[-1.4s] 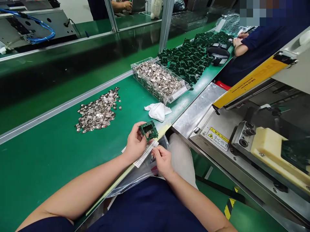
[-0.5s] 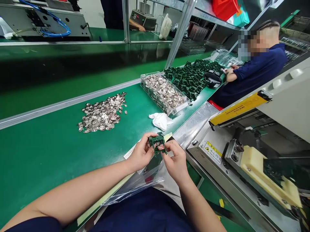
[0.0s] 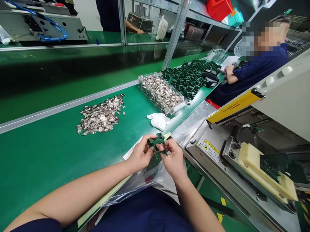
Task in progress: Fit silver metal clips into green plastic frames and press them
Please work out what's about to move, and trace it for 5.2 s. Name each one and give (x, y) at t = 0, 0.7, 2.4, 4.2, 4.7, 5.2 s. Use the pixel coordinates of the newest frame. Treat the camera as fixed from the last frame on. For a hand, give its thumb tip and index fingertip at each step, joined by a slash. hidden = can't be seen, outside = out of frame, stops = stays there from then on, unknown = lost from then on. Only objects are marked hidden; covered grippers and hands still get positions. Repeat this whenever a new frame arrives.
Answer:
green plastic frame: (158, 144) (302, 226) (272, 166) stops
green plastic frame: (279, 169) (279, 169) (194, 130) hidden hidden hidden
green plastic frame: hidden hidden hidden outside (58, 165) (56, 154)
left hand: (154, 147)/(156, 138) (265, 194)/(273, 170) (202, 133)/(205, 123) outside (65, 172)/(30, 150) (78, 156)/(56, 146)
right hand: (159, 144)/(162, 151) outside unknown

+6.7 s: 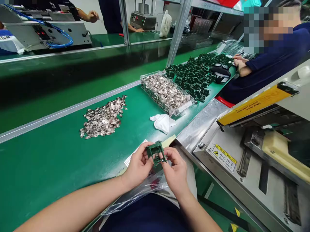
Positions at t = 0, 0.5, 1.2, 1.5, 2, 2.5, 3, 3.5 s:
green plastic frame: (156, 153) (155, 156) (150, 143) (151, 144) (151, 143) (153, 147) (156, 150) (216, 191)
left hand: (157, 155)/(154, 145) (157, 158)/(154, 148) (153, 146)/(148, 138) (155, 146)/(149, 138) (153, 146)/(149, 137) (152, 151)/(152, 140) (153, 154)/(154, 143) (202, 186)/(212, 163)
right hand: (162, 155)/(160, 156) (159, 156)/(163, 159) (165, 160)/(162, 164) (158, 157)/(156, 165) (151, 169)/(154, 178) (158, 151)/(154, 152) (155, 149)/(160, 156) (222, 215)/(235, 182)

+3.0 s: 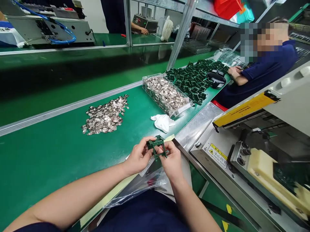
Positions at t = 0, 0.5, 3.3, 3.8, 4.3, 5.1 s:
green plastic frame: (157, 147) (276, 211) hidden hidden hidden hidden
green plastic frame: hidden hidden hidden outside outside (69, 161)
left hand: (154, 150)/(155, 141) (199, 178)/(208, 159) (163, 72)/(159, 65) (39, 112)/(32, 110) outside (81, 170)/(70, 142)
right hand: (157, 146)/(161, 152) (216, 202)/(227, 174) unknown

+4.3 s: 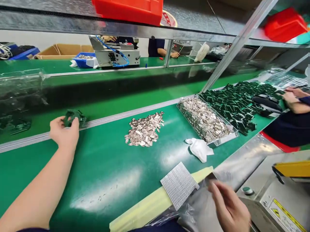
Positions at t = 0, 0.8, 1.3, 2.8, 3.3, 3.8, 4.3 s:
green plastic frame: (74, 119) (119, 172) (127, 163) (202, 188) (202, 189) (202, 190) (202, 192)
left hand: (78, 120)/(66, 118) (121, 181)/(118, 151) (134, 169)/(122, 149) (195, 193)/(193, 174) (192, 189)/(192, 173) (193, 190)/(191, 176) (194, 190)/(192, 176)
right hand: (204, 183)/(201, 180) (167, 150)/(167, 150) (185, 156)/(184, 154) (200, 189)/(204, 185) (198, 190)/(205, 188) stops

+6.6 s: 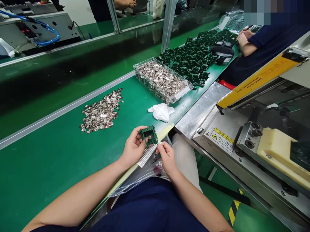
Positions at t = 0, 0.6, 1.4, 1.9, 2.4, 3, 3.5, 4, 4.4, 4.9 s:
green plastic frame: (149, 136) (148, 135) (150, 136) (148, 135) (105, 140) (103, 145) stops
silver gridded sheet: (146, 155) (146, 155) (146, 155) (146, 155) (146, 155) (146, 155) (146, 155) (146, 155) (151, 146) (146, 147)
left hand: (150, 137)/(147, 129) (150, 138)/(146, 128) (150, 138)/(147, 128) (150, 137)/(146, 128) (108, 145)/(97, 135) (158, 149)/(164, 142) (156, 153)/(163, 143) (153, 151)/(162, 140) (147, 147)/(156, 138) (141, 153)/(147, 143)
right hand: (159, 143)/(157, 150) (162, 143)/(160, 152) (161, 144)/(159, 153) (161, 143)/(158, 152) (162, 142)/(158, 151) (162, 143)/(158, 150) (163, 142)/(159, 151) (159, 151)/(156, 160) (153, 152)/(151, 160) (151, 153)/(151, 163)

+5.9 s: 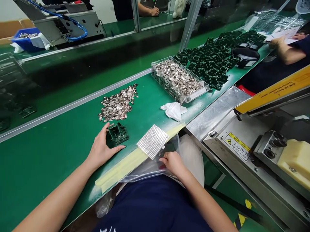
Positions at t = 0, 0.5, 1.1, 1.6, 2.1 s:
green plastic frame: (117, 135) (151, 140) (166, 149) (173, 152) outside
left hand: (122, 144)/(109, 124) (157, 150)/(148, 131) (166, 157)/(164, 142) (173, 163)/(171, 144) outside
right hand: (160, 157)/(165, 164) (172, 156)/(170, 154) (170, 151)/(168, 154) (182, 159)/(184, 148) unknown

